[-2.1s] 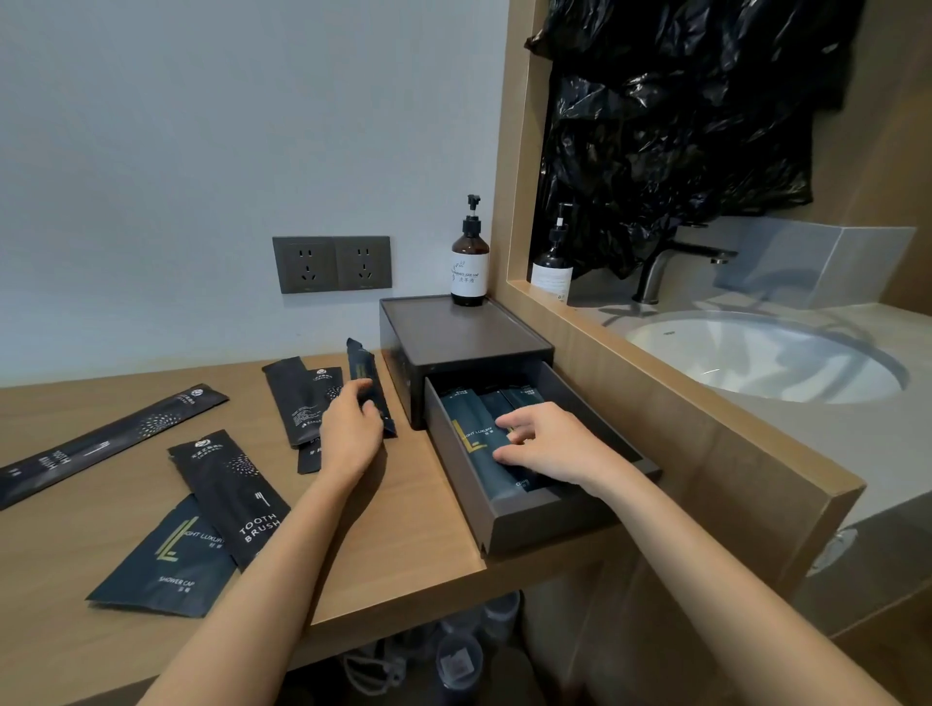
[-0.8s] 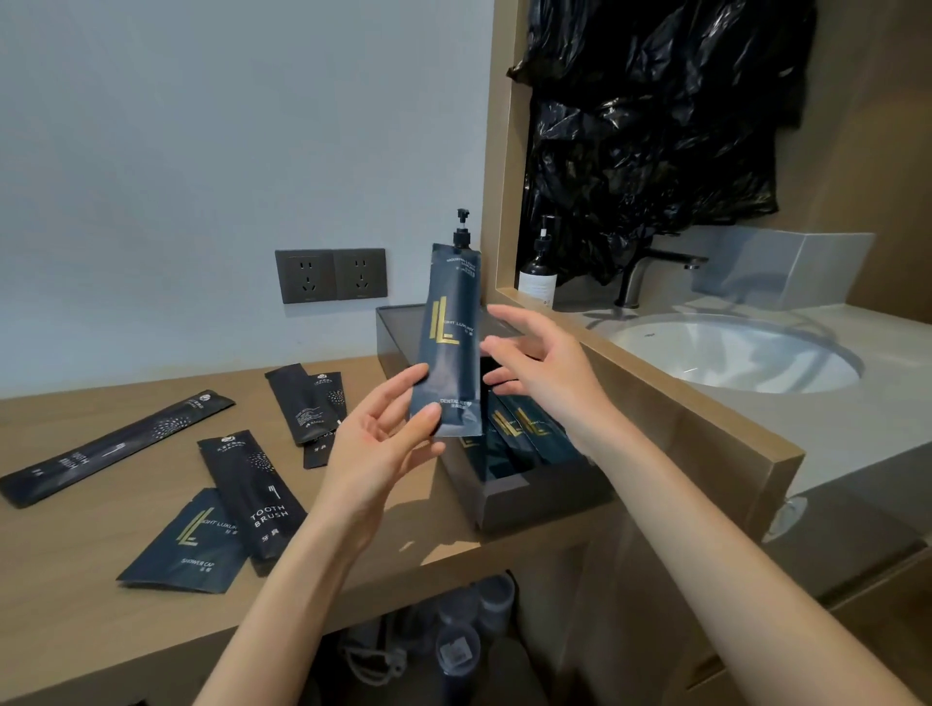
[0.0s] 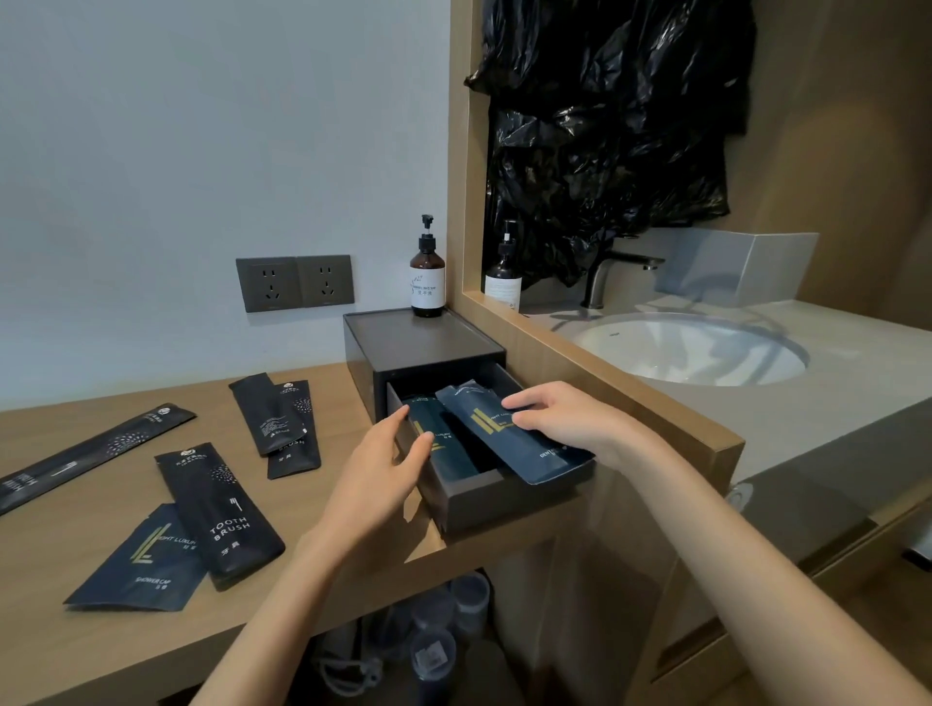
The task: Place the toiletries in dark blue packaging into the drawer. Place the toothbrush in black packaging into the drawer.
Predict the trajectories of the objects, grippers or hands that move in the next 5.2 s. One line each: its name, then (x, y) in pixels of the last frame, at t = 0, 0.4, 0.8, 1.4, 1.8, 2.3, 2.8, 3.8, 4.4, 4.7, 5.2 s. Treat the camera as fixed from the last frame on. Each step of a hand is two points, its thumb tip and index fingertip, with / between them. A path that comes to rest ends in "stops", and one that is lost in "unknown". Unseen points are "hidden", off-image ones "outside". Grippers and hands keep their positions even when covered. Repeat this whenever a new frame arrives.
long dark blue toiletry packet: (510, 434) (467, 431) (451, 432) (441, 430) (432, 435) stops
black toothbrush packet: (84, 457) (84, 457) (84, 457) (84, 457) (84, 457) (84, 457) (77, 456) (78, 468) (72, 423) (124, 405) (193, 444)
black toothbrush packet: (218, 511) (218, 511) (218, 511) (218, 511) (218, 511) (218, 511) (210, 502) (228, 471) (239, 454) (236, 442) (197, 456)
left hand: (432, 431)/(409, 397) (428, 436)/(408, 398) (427, 438)/(408, 397) (428, 440)/(410, 397) (336, 435)/(326, 392) (73, 462)/(70, 431) (87, 466)/(47, 448) (80, 464)/(66, 477) (59, 455)/(71, 391) (83, 447)/(123, 417) (165, 436)/(189, 483)
right hand: (513, 412)/(500, 399) (471, 416)/(464, 397) (459, 423)/(456, 403) (449, 445)/(436, 421) (423, 399)/(404, 368) (214, 504)/(220, 461) (188, 526)/(225, 460) (219, 490)/(261, 440) (234, 470)/(271, 431) (237, 461)/(275, 424) (230, 464)/(249, 438)

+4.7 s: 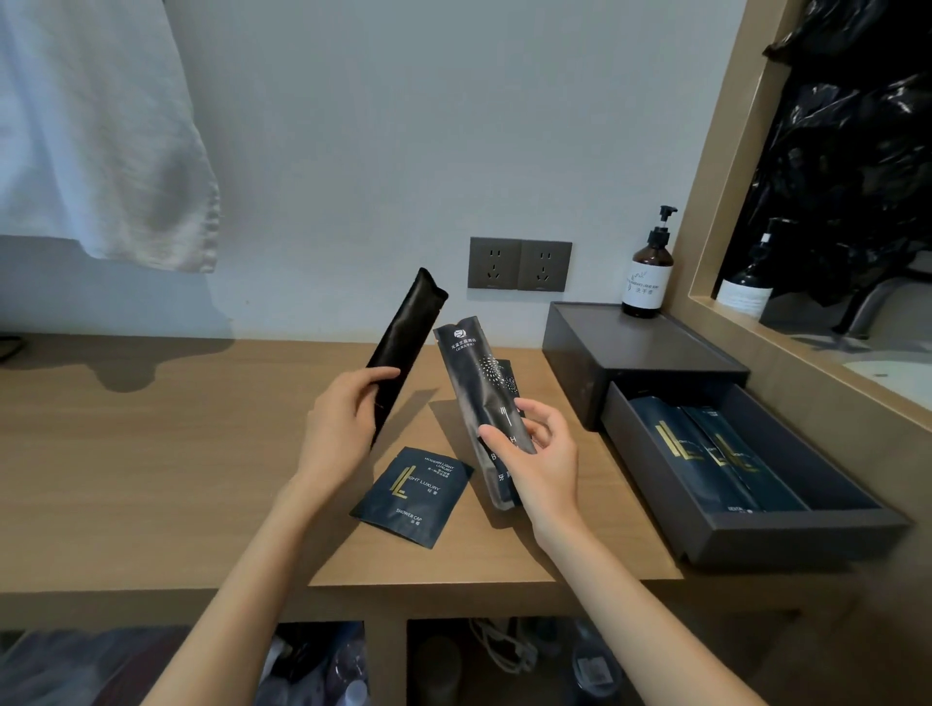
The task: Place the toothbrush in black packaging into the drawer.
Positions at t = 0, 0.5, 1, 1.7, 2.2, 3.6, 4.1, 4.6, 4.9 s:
black toothbrush packet: (396, 357) (454, 404) (410, 390) (415, 414) (418, 419) (417, 412) (508, 387) (581, 394) (583, 405)
black toothbrush packet: (482, 410) (460, 417) (421, 408) (430, 428) (432, 434) (430, 428) (521, 417) (591, 424) (595, 436)
black toothbrush packet: (479, 382) (479, 382) (479, 382) (479, 376) (507, 387) (494, 385) (668, 352) (760, 445) (727, 432)
left hand: (366, 386)/(394, 367) (439, 393)/(444, 438) (406, 396)/(414, 409) (409, 414)/(419, 428) (413, 418)/(418, 435) (413, 413)/(420, 427) (500, 406)/(505, 427) (566, 405)/(574, 427) (570, 414)/(582, 434)
right hand: (483, 429)/(514, 401) (488, 432)/(503, 411) (518, 399)/(521, 383) (473, 409)/(504, 387) (535, 425)/(523, 403) (498, 439)/(517, 376) (669, 415)/(688, 339) (772, 484)/(773, 443) (724, 451)/(740, 403)

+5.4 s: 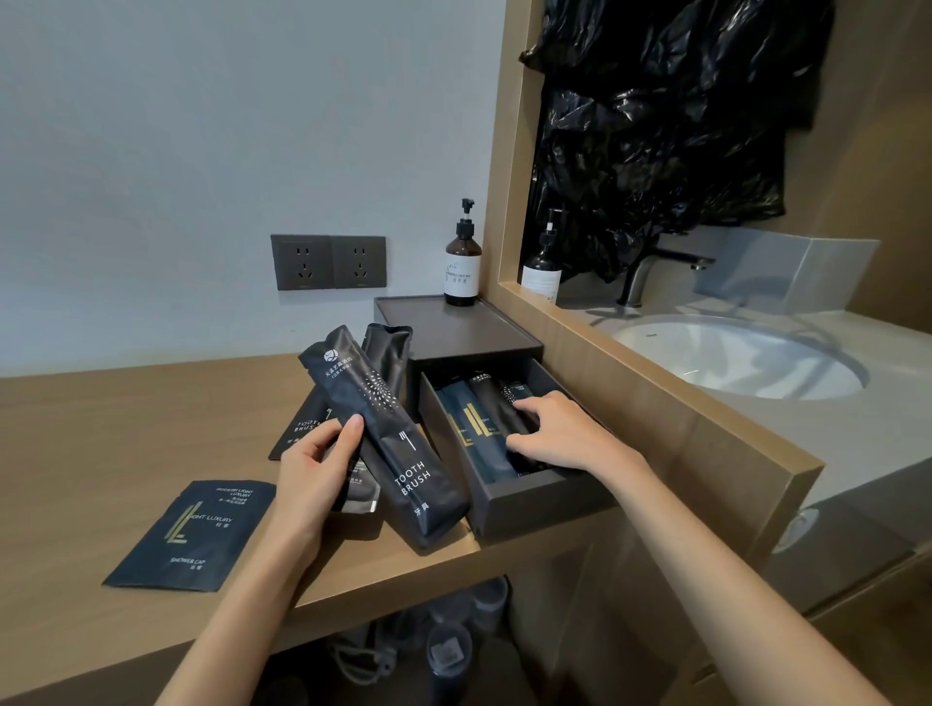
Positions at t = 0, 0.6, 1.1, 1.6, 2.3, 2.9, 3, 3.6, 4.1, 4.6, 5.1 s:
black toothbrush packet: (373, 408) (376, 410) (374, 409) (349, 361) (436, 351) (417, 392) (419, 392) (411, 392) stops
black toothbrush packet: (384, 437) (387, 439) (386, 438) (361, 384) (465, 347) (539, 411) (537, 408) (533, 405) (529, 404) stops
black toothbrush packet: (508, 415) (508, 415) (503, 414) hidden hidden (524, 425) stops
left hand: (361, 417)/(376, 437) (364, 418)/(377, 448) (364, 418)/(377, 445) (336, 366)/(352, 393) (428, 344)/(446, 348) (410, 399)/(426, 384) (409, 400)/(427, 385) (401, 399)/(417, 383) (396, 401)/(413, 387) (403, 398)/(420, 383) (403, 399)/(420, 384)
right hand: (503, 437)/(512, 394) (494, 427)/(484, 394) (478, 430)/(468, 399) (455, 392)/(441, 347) (507, 404)/(482, 343) (576, 431)/(552, 402) (567, 421)/(550, 394) (535, 425)/(527, 391) (522, 452)/(526, 411) (514, 431)/(528, 437) (494, 427)/(512, 431)

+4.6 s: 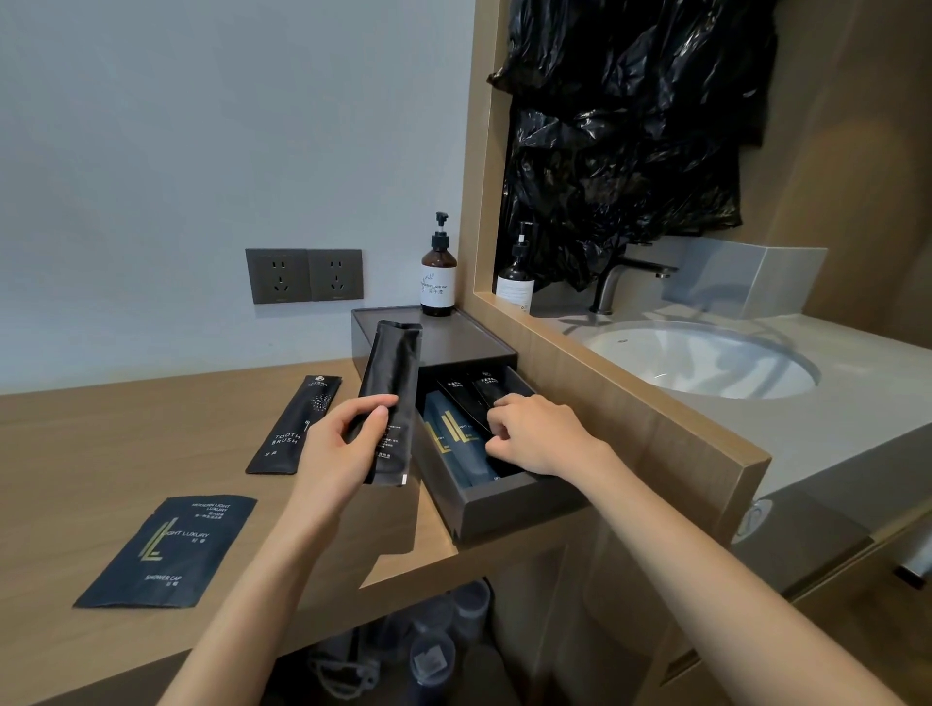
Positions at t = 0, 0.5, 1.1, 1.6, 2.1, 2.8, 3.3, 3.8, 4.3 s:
black toothbrush packet: (390, 402) (388, 402) (386, 403) (396, 399) (442, 387) (472, 372) (432, 343) (467, 387) (523, 446)
left hand: (380, 407)/(396, 392) (379, 409)/(396, 393) (377, 408)/(394, 393) (389, 402)/(407, 388) (429, 399)/(421, 378) (430, 434)/(448, 383) (384, 384)/(392, 390) (454, 427)/(460, 432) (429, 426)/(418, 397)
right hand: (489, 437)/(503, 441) (471, 433)/(488, 436) (475, 424)/(481, 413) (489, 437)/(491, 412) (461, 392)/(462, 353) (475, 362)/(479, 336) (477, 351)/(498, 323) (488, 359)/(494, 330) (525, 413)/(508, 391)

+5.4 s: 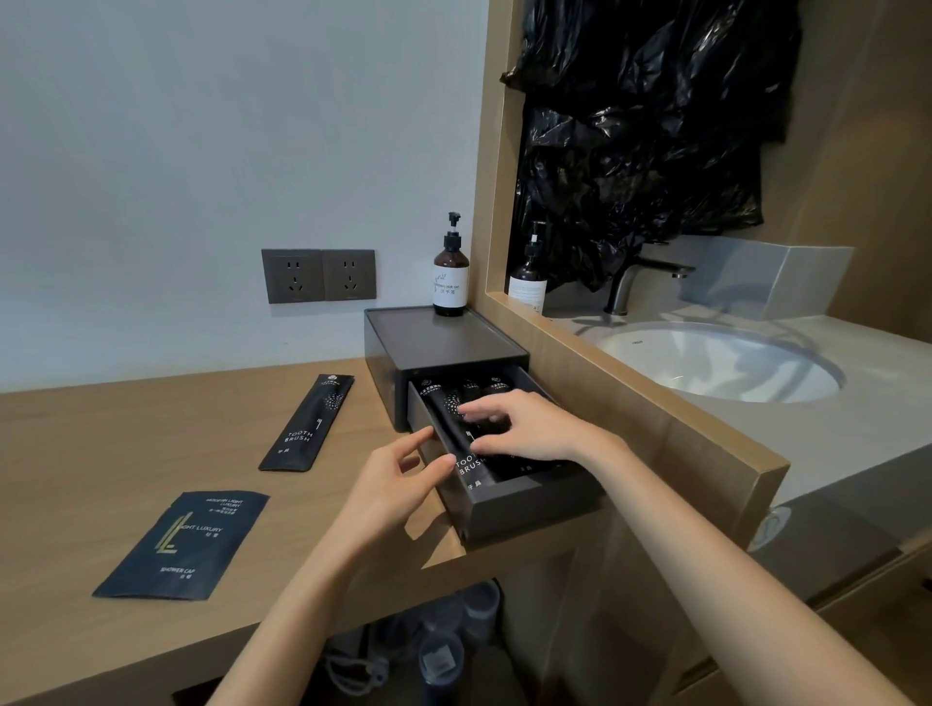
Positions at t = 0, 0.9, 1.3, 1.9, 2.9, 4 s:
black toothbrush packet: (309, 422) (309, 422) (308, 414) (284, 395) (512, 382) (490, 429)
left hand: (452, 452)/(434, 417) (335, 431)/(307, 401) (330, 431)/(291, 402) (302, 419)/(272, 377) (464, 424)/(458, 375) (457, 447)/(433, 408)
right hand: (469, 444)/(456, 405) (431, 438)/(419, 408) (422, 448)/(408, 413) (428, 432)/(412, 401) (530, 357)/(529, 325) (499, 405)/(485, 392)

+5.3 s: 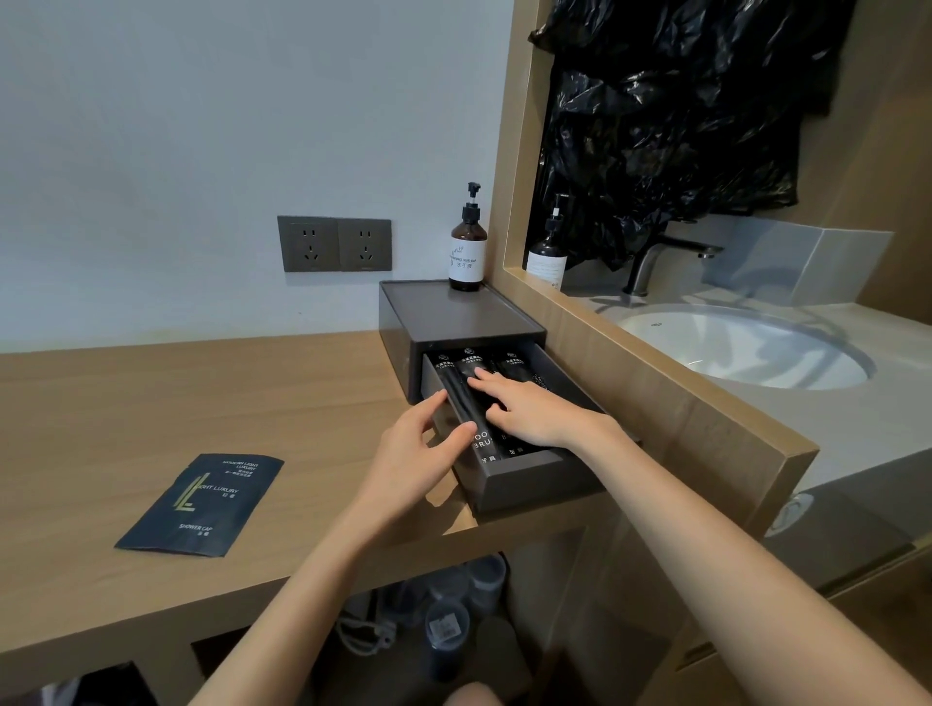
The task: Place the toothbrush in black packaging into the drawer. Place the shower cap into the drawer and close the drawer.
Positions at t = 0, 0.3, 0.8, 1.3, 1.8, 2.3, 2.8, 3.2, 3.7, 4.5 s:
dark blue shower cap sachet: (204, 504) (204, 504) (212, 502) (219, 508) (298, 442) (442, 372) (532, 394) (546, 418) stops
left hand: (471, 419)/(448, 378) (401, 419)/(386, 378) (242, 522)/(202, 473) (232, 545)/(200, 476) (245, 450)/(245, 408) (410, 376)/(412, 354) (520, 398)/(496, 319) (553, 425)/(539, 386) (551, 438)/(537, 393) (523, 476)/(508, 454)
right hand: (489, 408)/(467, 374) (476, 395)/(449, 361) (292, 481)/(274, 443) (250, 475)/(257, 427) (319, 375)/(314, 337) (535, 354)/(522, 326) (563, 453)/(568, 447) (579, 463)/(581, 444) (582, 460)/(580, 442) (534, 536)/(563, 463)

